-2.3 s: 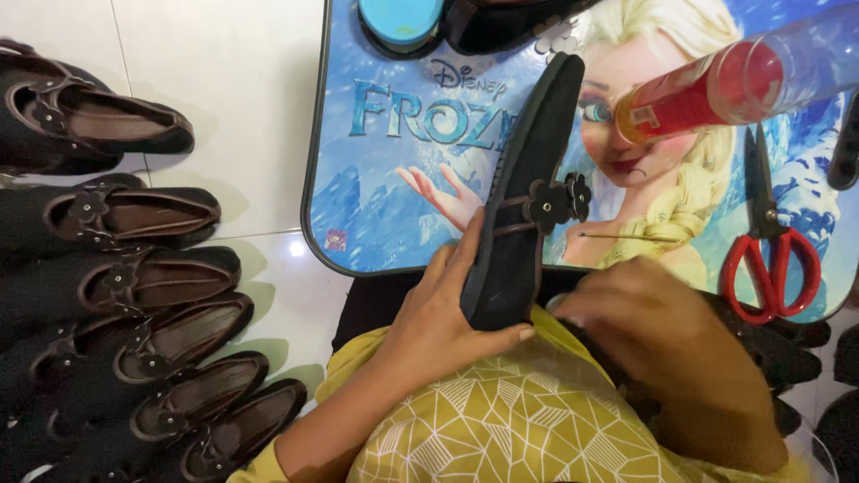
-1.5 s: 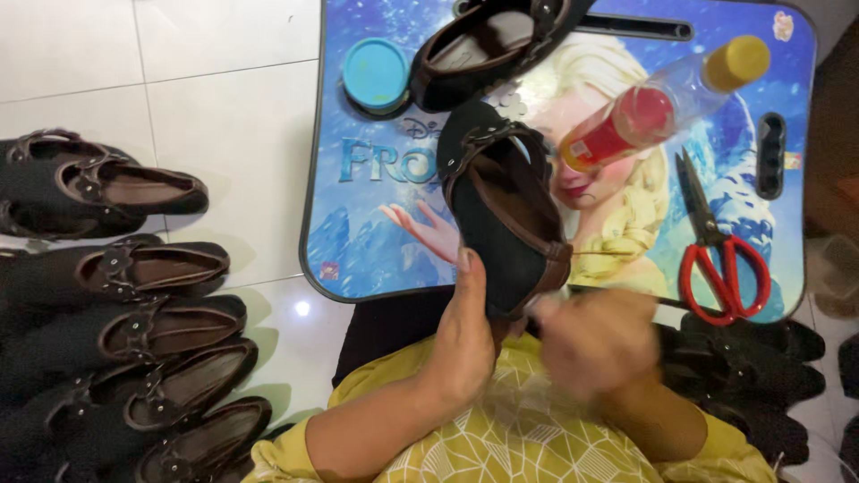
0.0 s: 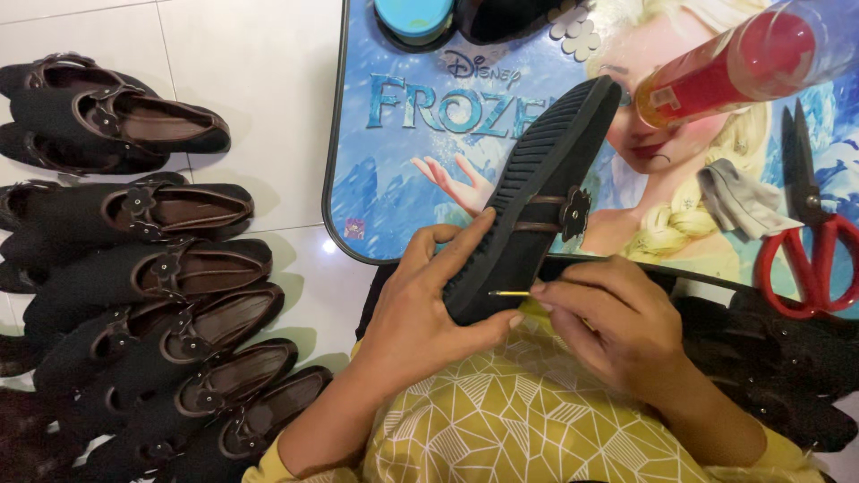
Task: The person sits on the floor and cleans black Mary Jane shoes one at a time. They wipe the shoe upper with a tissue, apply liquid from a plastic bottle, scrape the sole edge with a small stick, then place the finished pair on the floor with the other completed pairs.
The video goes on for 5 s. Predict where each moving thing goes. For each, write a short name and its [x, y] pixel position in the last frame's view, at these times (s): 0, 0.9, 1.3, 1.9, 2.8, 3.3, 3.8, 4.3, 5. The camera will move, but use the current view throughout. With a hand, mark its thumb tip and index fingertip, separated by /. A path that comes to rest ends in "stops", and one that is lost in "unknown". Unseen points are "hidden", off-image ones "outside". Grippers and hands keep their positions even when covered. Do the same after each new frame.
black Mary Jane shoe with flower strap: [534, 204] [537, 204] [535, 206] [535, 204] [529, 228] [502, 174] [502, 159] [526, 199] [533, 213]
thin stick with yellow tip: [544, 295] [558, 291] [546, 307] [550, 303] [604, 284] [602, 248] [581, 236] [581, 241] [524, 241]
left hand: [511, 327]/[486, 211] [508, 325]/[487, 214] [503, 326]/[485, 215] [503, 322]/[486, 212] [483, 329]/[471, 205] [440, 175]/[388, 77] [404, 154]/[433, 148] [463, 193]/[479, 174] [452, 214]/[475, 185]
right hand: [547, 304]/[543, 286] [561, 303]/[557, 285] [549, 312]/[542, 297] [551, 310]/[547, 295] [598, 293]/[598, 277] [597, 247]/[605, 233] [579, 238]/[586, 225] [579, 245]/[593, 231] [522, 242]/[529, 229]

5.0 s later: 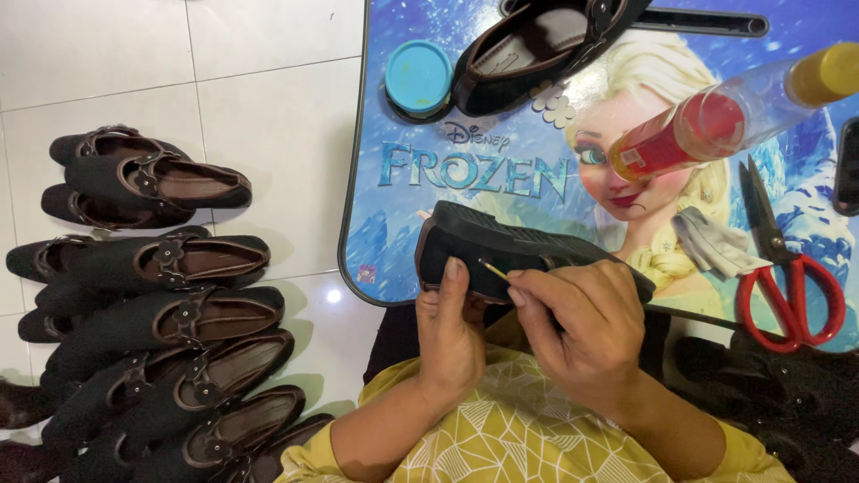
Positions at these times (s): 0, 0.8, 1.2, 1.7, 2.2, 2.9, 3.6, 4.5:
left hand: [454, 263]/[473, 238] [455, 264]/[479, 240] [455, 265]/[479, 244] [455, 264]/[474, 239] [457, 260]/[479, 242] [454, 257]/[486, 263] [447, 258]/[483, 248] [447, 259]/[477, 247]

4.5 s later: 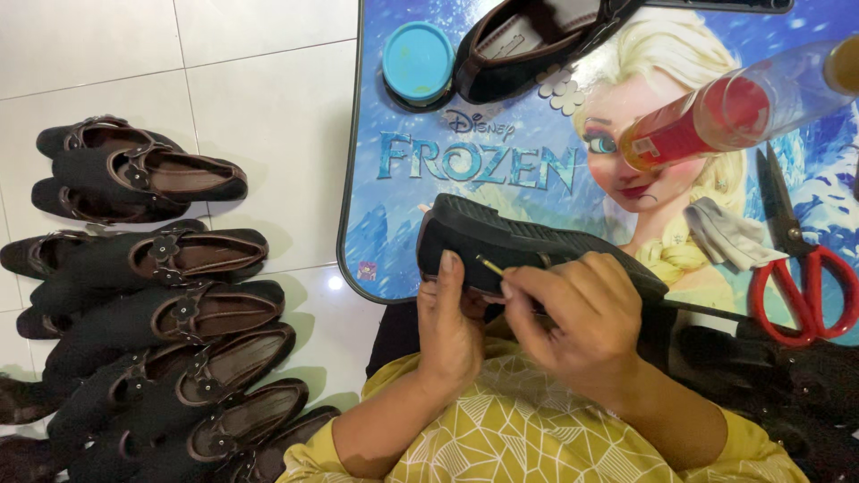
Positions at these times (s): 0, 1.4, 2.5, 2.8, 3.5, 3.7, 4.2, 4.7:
black Mary Jane shoe with flower strap: [532, 255] [534, 252] [535, 248] [534, 250] [534, 251] [533, 251] [532, 251] [497, 275]
thin stick with yellow tip: [515, 283] [510, 270] [503, 266] [496, 275] [495, 277] [494, 279] [507, 276] [567, 233]
left hand: [447, 259]/[479, 246] [451, 252]/[478, 248] [450, 252]/[476, 249] [453, 249]/[477, 246] [453, 254]/[481, 252] [452, 254]/[480, 255] [452, 251]/[478, 239] [462, 188]/[495, 197]
right hand: [514, 283]/[516, 270] [506, 274]/[508, 266] [499, 270]/[501, 262] [499, 271]/[500, 265] [497, 275]/[498, 267] [497, 275]/[496, 270] [506, 282]/[507, 275] [572, 239]/[571, 212]

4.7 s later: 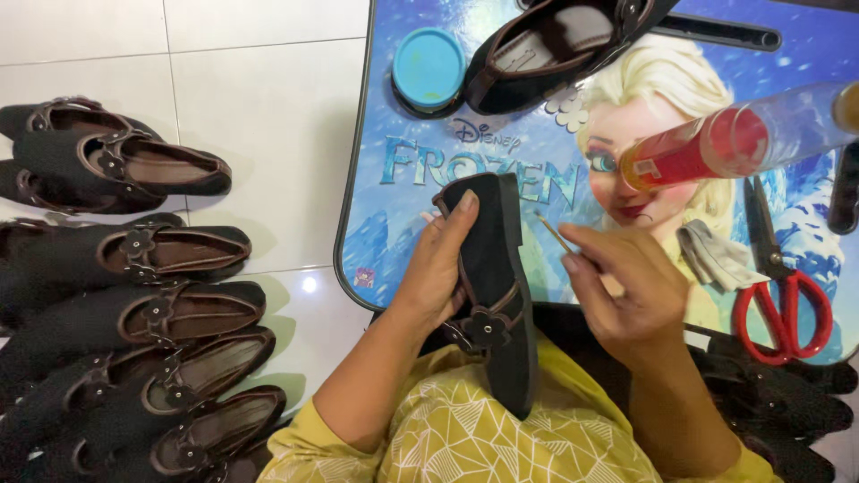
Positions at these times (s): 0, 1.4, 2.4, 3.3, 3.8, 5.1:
thin stick with yellow tip: [570, 251] [543, 239] [535, 252] [538, 247] [552, 246] [532, 256]
right hand: [574, 257]/[577, 230] [549, 239]/[538, 224] [545, 258]/[532, 242] [547, 257]/[536, 228] [547, 254]/[548, 244] [540, 260]/[533, 247]

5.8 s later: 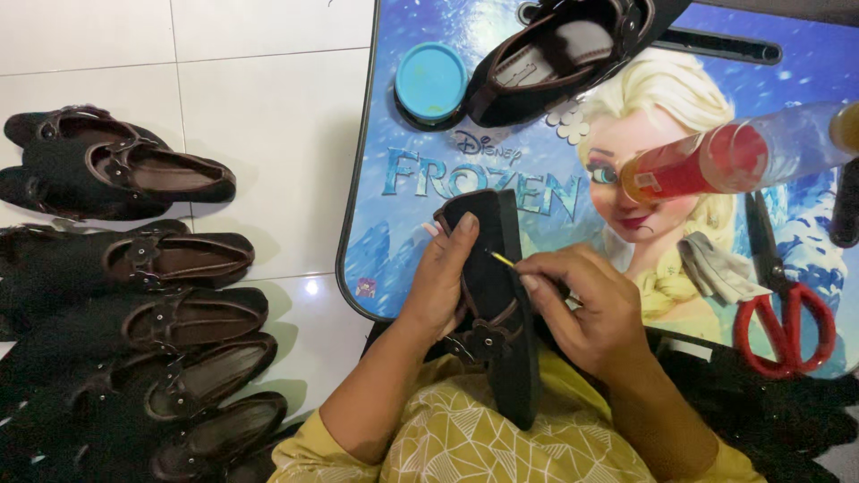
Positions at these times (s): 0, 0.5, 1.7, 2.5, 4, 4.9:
black Mary Jane shoe with flower strap: [498, 302] [498, 301] [508, 236] stops
thin stick with yellow tip: [529, 274] [529, 260] [517, 293] [486, 284] [506, 283] [493, 283]
left hand: [466, 220]/[495, 226] [467, 217]/[493, 221] [429, 276]/[473, 259] [433, 284]/[472, 278] [433, 275]/[481, 267] [435, 280]/[479, 279]
right hand: [530, 275]/[528, 264] [532, 266]/[533, 255] [522, 294]/[527, 282] [483, 295]/[488, 278] [508, 281]/[514, 267] [492, 285]/[497, 271]

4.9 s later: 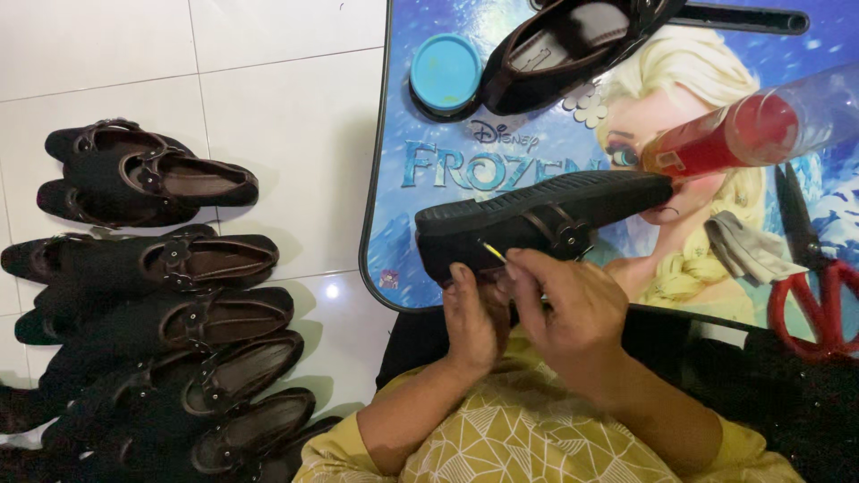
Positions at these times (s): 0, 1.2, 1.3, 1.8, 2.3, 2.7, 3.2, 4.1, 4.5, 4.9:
black Mary Jane shoe with flower strap: [534, 223] [538, 223] [538, 223] [538, 223] [503, 230] [516, 226] [526, 224] [528, 229] [527, 227] [516, 226]
grey-white wiping tissue: [750, 248] [750, 248] [750, 248] [750, 248] [750, 248] [725, 237] [645, 231] [548, 208] [632, 200] [673, 220]
thin stick with yellow tip: [515, 268] [499, 288] [521, 276] [532, 278] [664, 302] [702, 253] [702, 253] [702, 253] hidden hidden
left hand: [457, 269]/[500, 267] [462, 269]/[500, 276] [461, 267]/[502, 268] [459, 266]/[502, 267] [418, 268]/[459, 244] [426, 264]/[467, 245] [445, 265]/[485, 247] [455, 264]/[505, 256] [440, 267]/[482, 256] [427, 263]/[468, 250]
right hand: [515, 270]/[519, 255] [504, 282]/[507, 267] [522, 275]/[528, 260] [522, 273]/[529, 261] [637, 298]/[646, 292] [720, 242]/[737, 228] [648, 242]/[664, 226] [579, 219]/[569, 194] [647, 222]/[634, 197] [678, 234]/[665, 214]

